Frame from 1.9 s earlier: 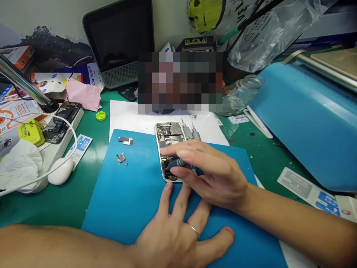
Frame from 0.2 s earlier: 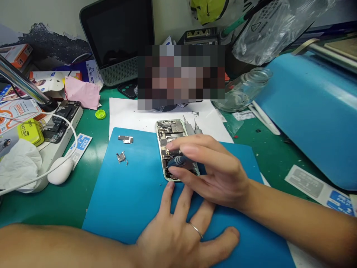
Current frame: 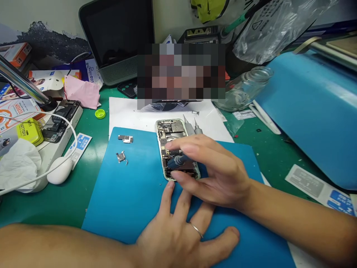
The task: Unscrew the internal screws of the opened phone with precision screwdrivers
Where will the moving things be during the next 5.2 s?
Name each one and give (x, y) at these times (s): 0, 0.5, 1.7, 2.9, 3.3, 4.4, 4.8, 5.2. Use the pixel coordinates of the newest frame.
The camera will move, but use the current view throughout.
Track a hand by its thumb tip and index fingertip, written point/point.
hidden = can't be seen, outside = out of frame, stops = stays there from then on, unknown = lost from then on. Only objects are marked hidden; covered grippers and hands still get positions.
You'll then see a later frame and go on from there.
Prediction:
dark gray precision screwdriver: (180, 160) (180, 157) (190, 161) (184, 159) (190, 159) (199, 163) (177, 160) (169, 162)
left hand: (222, 264)/(236, 224) outside/(236, 223) outside/(238, 227) outside/(238, 229) outside/(236, 227) outside/(233, 233) outside/(217, 224) outside/(213, 223)
right hand: (175, 167)/(177, 147) (173, 167)/(185, 142) (180, 170)/(200, 141) (178, 171)/(188, 138) (180, 170)/(203, 136) (184, 169)/(200, 144) (171, 171)/(161, 152) (166, 175)/(156, 152)

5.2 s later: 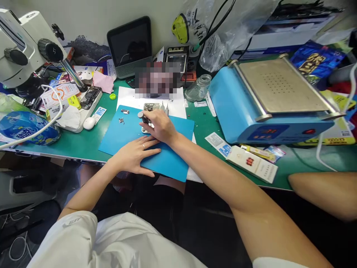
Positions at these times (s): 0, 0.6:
dark gray precision screwdriver: (144, 118) (180, 115)
left hand: (156, 178)/(161, 150) (154, 167)/(158, 150)
right hand: (141, 123)/(139, 114) (175, 116)/(179, 110)

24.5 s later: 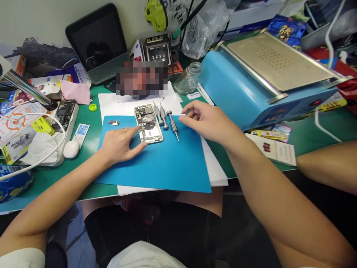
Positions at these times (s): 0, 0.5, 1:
left hand: (145, 143)/(140, 128) (147, 147)/(133, 136) (132, 139)/(129, 139)
right hand: (179, 118)/(181, 115) (166, 113)/(164, 116) (163, 129)/(163, 120)

